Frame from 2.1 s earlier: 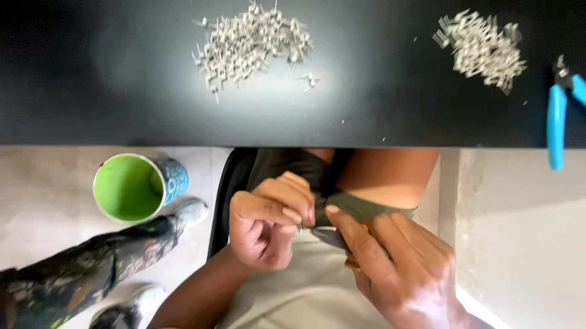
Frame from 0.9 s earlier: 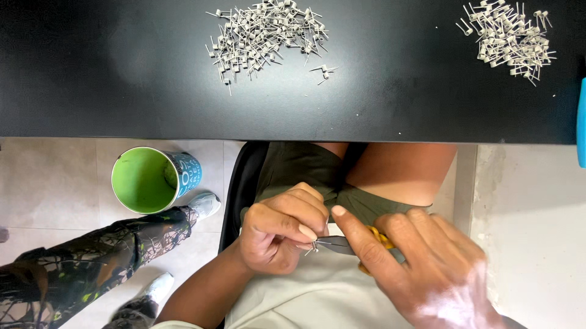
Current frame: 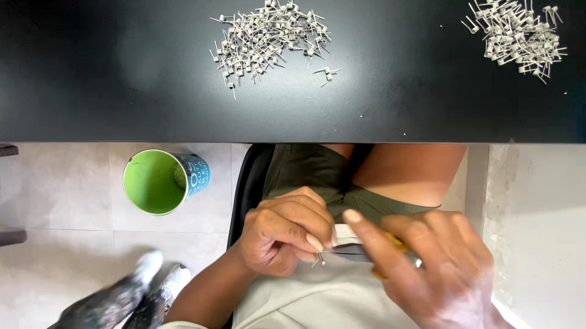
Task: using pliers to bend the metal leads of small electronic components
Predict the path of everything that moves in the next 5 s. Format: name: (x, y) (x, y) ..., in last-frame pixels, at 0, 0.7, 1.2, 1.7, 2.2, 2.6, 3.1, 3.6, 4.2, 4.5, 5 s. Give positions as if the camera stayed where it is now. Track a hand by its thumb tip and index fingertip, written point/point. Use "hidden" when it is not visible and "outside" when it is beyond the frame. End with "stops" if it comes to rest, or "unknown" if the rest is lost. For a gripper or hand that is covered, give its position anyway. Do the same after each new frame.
pliers with yellow and black handles: (377, 252) (359, 264) (351, 269) (347, 280) (351, 284) (396, 275) (351, 241) (351, 238) (352, 244) (355, 247) (441, 237)
small yellow-handled screwdriver: (320, 256) (320, 257) (305, 261) (295, 287) (302, 292) (299, 208) (308, 214) (310, 219) (310, 217) (309, 219) (325, 232)
small gray component with metal leads: (320, 255) (319, 253) (305, 256) (296, 278) (305, 284) (319, 197) (323, 204) (330, 208) (329, 211) (328, 215) (413, 167)
left hand: (314, 252)/(316, 249) (318, 254)/(313, 248) (295, 251)/(301, 250) (292, 275)/(295, 274) (303, 280)/(305, 279) (327, 192)/(316, 211) (332, 196)/(320, 211) (330, 201)/(317, 213) (326, 204)/(313, 216) (328, 210)/(311, 222) (390, 149)/(379, 171)
right hand: (390, 233)/(354, 213) (375, 241)/(344, 225) (365, 260)/(336, 234) (361, 255)/(330, 245) (369, 251)/(340, 247) (371, 272)/(364, 250) (337, 248)/(335, 225) (335, 243)/(334, 222) (335, 246)/(336, 228) (337, 249)/(336, 224) (419, 244)/(412, 208)

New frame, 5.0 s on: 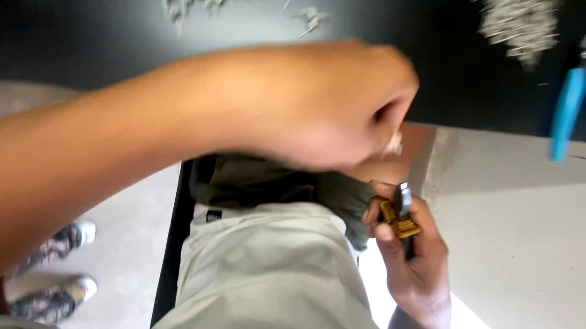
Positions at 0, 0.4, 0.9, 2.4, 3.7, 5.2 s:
pliers with yellow and black handles: (404, 221) (512, 209) (478, 54) (448, 198) (328, 205) (348, 284)
small yellow-handled screwdriver: (283, 212) (294, 221) (307, 232) (317, 191) (271, 181) hidden
small gray component with metal leads: (395, 146) (449, 67) hidden hidden hidden hidden
small gray component with metal leads: (310, 14) (310, 14) (310, 14) (380, 174) (310, 167) (297, 317)
left hand: (369, 123)/(354, 148) (368, 117)/(359, 116) (331, 235)/(319, 246) (350, 201)/(375, 157) (294, 181)/(302, 173) (303, 307)/(287, 323)
right hand: (382, 228)/(377, 189) (474, 197)/(480, 178) (456, 11)/outside (384, 184)/(401, 174) (312, 204)/(315, 179) (344, 277)/(321, 259)

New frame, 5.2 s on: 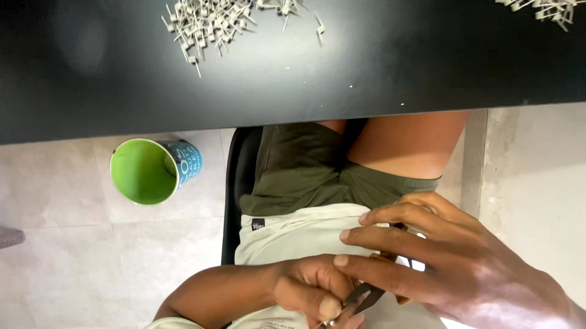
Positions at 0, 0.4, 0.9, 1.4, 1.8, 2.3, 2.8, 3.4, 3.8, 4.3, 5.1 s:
pliers with yellow and black handles: (374, 288) (402, 252) (373, 227) (378, 222) (390, 221) (390, 224) (395, 217) (383, 233) (337, 244) (344, 236) (346, 240)
small yellow-handled screwdriver: hidden hidden hidden (309, 204) (323, 221) (326, 220) (331, 220) (314, 222) (275, 236) (287, 251) (292, 250)
small gray component with metal leads: (329, 322) (336, 260) (344, 196) (344, 190) (350, 198) (349, 198) (345, 187) (317, 221) (277, 236) (289, 250) (292, 250)
left hand: (333, 312)/(322, 327) (361, 294)/(357, 308) (331, 196)/(339, 210) (335, 190)/(337, 211) (337, 187)/(344, 226) (339, 190)/(347, 232) (332, 200)/(343, 189) (302, 222)/(304, 212) (268, 231)/(278, 227) (283, 239)/(284, 244) (290, 245)/(287, 244)
right hand: (369, 282)/(344, 265) (393, 239)/(380, 231) (355, 224)/(349, 193) (357, 218)/(355, 197) (369, 214)/(360, 202) (383, 212)/(365, 204) (397, 205)/(372, 200) (391, 204)/(355, 198) (340, 250)/(324, 196) (363, 196)/(315, 193) (352, 207)/(315, 200)

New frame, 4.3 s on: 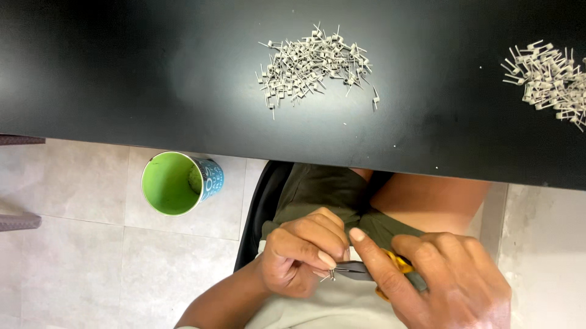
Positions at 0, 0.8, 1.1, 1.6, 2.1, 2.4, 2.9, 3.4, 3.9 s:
pliers with yellow and black handles: (381, 271) (383, 274) (383, 276) (389, 291) (371, 288) (368, 290) (368, 303) (369, 317) (414, 293)
small yellow-handled screwdriver: (331, 273) (334, 274) (337, 276) (335, 280) (336, 279) (331, 278) (320, 304) (323, 319) (317, 231)
small gray component with metal leads: (331, 273) (334, 274) (336, 275) (336, 275) (334, 272) (332, 271) (322, 295) (325, 312) (344, 220)
left hand: (328, 262)/(329, 267) (332, 269)/(330, 268) (331, 270)/(333, 267) (336, 273)/(331, 271) (332, 267)/(327, 267) (328, 264)/(324, 266) (314, 284)/(319, 289) (317, 300)/(324, 305) (345, 215)/(335, 229)
right hand: (402, 237)/(359, 228) (390, 246)/(358, 234) (389, 246)/(361, 236) (407, 275)/(375, 247) (395, 273)/(361, 249) (394, 272)/(356, 252) (381, 281)/(351, 266) (385, 288)/(359, 280) (390, 290)/(382, 265)

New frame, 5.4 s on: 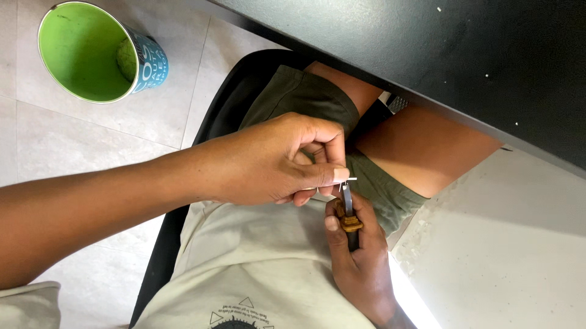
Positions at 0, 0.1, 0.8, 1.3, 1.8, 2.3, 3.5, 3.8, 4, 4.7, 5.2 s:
pliers with yellow and black handles: (349, 218) (349, 218) (438, 244) (568, 271) outside outside (403, 219) (383, 213) (382, 214) (382, 231) (392, 243)
small yellow-handled screwdriver: (318, 186) (317, 186) hidden hidden (362, 220) (362, 214) (357, 179) (345, 181) (345, 182) (338, 191) (342, 200)
small gray component with metal leads: (344, 182) (343, 181) (430, 206) outside hidden hidden hidden hidden hidden hidden hidden
small gray component with metal leads: outside outside outside outside outside outside (408, 169) (380, 169) (379, 170) (376, 192) (380, 203)
left hand: (349, 175)/(328, 182) (348, 175)/(327, 183) (438, 191)/(407, 208) outside (392, 231)/(370, 246) (393, 231)/(390, 222) (391, 191)/(401, 171) (373, 187)/(380, 178) (374, 187)/(379, 175) (389, 187)/(368, 216) (389, 204)/(375, 215)
right hand: (332, 218)/(332, 197) (331, 217)/(331, 193) (414, 247)/(412, 207) (538, 256)/(538, 222) outside outside (381, 216)/(392, 180) (367, 210)/(370, 179) (366, 210)/(374, 177) (360, 223)/(360, 202) (369, 236)/(370, 213)

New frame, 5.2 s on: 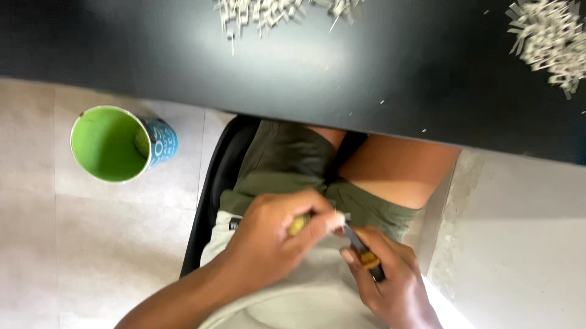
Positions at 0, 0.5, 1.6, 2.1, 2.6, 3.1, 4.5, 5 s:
pliers with yellow and black handles: (366, 256) (409, 277) (373, 250) (368, 248) (373, 245) (387, 245) (397, 240) (404, 255)
small yellow-handled screwdriver: (302, 223) hidden hidden hidden (316, 216) (349, 212) (335, 235) (346, 227)
small gray component with metal leads: (342, 220) hidden (350, 209) (346, 206) (351, 206) (350, 210) (347, 199) (350, 221)
left hand: (338, 218)/(335, 231) (344, 322)/(316, 308) (349, 209)/(346, 230) (348, 207)/(342, 225) (352, 206)/(345, 223) (349, 204)/(340, 238) (341, 215)/(349, 202) (340, 225)/(340, 216)
right hand: (345, 253)/(343, 232) (378, 315)/(346, 280) (355, 245)/(350, 212) (349, 242)/(346, 212) (354, 239)/(353, 213) (366, 235)/(358, 214) (396, 226)/(371, 210) (425, 223)/(382, 212)

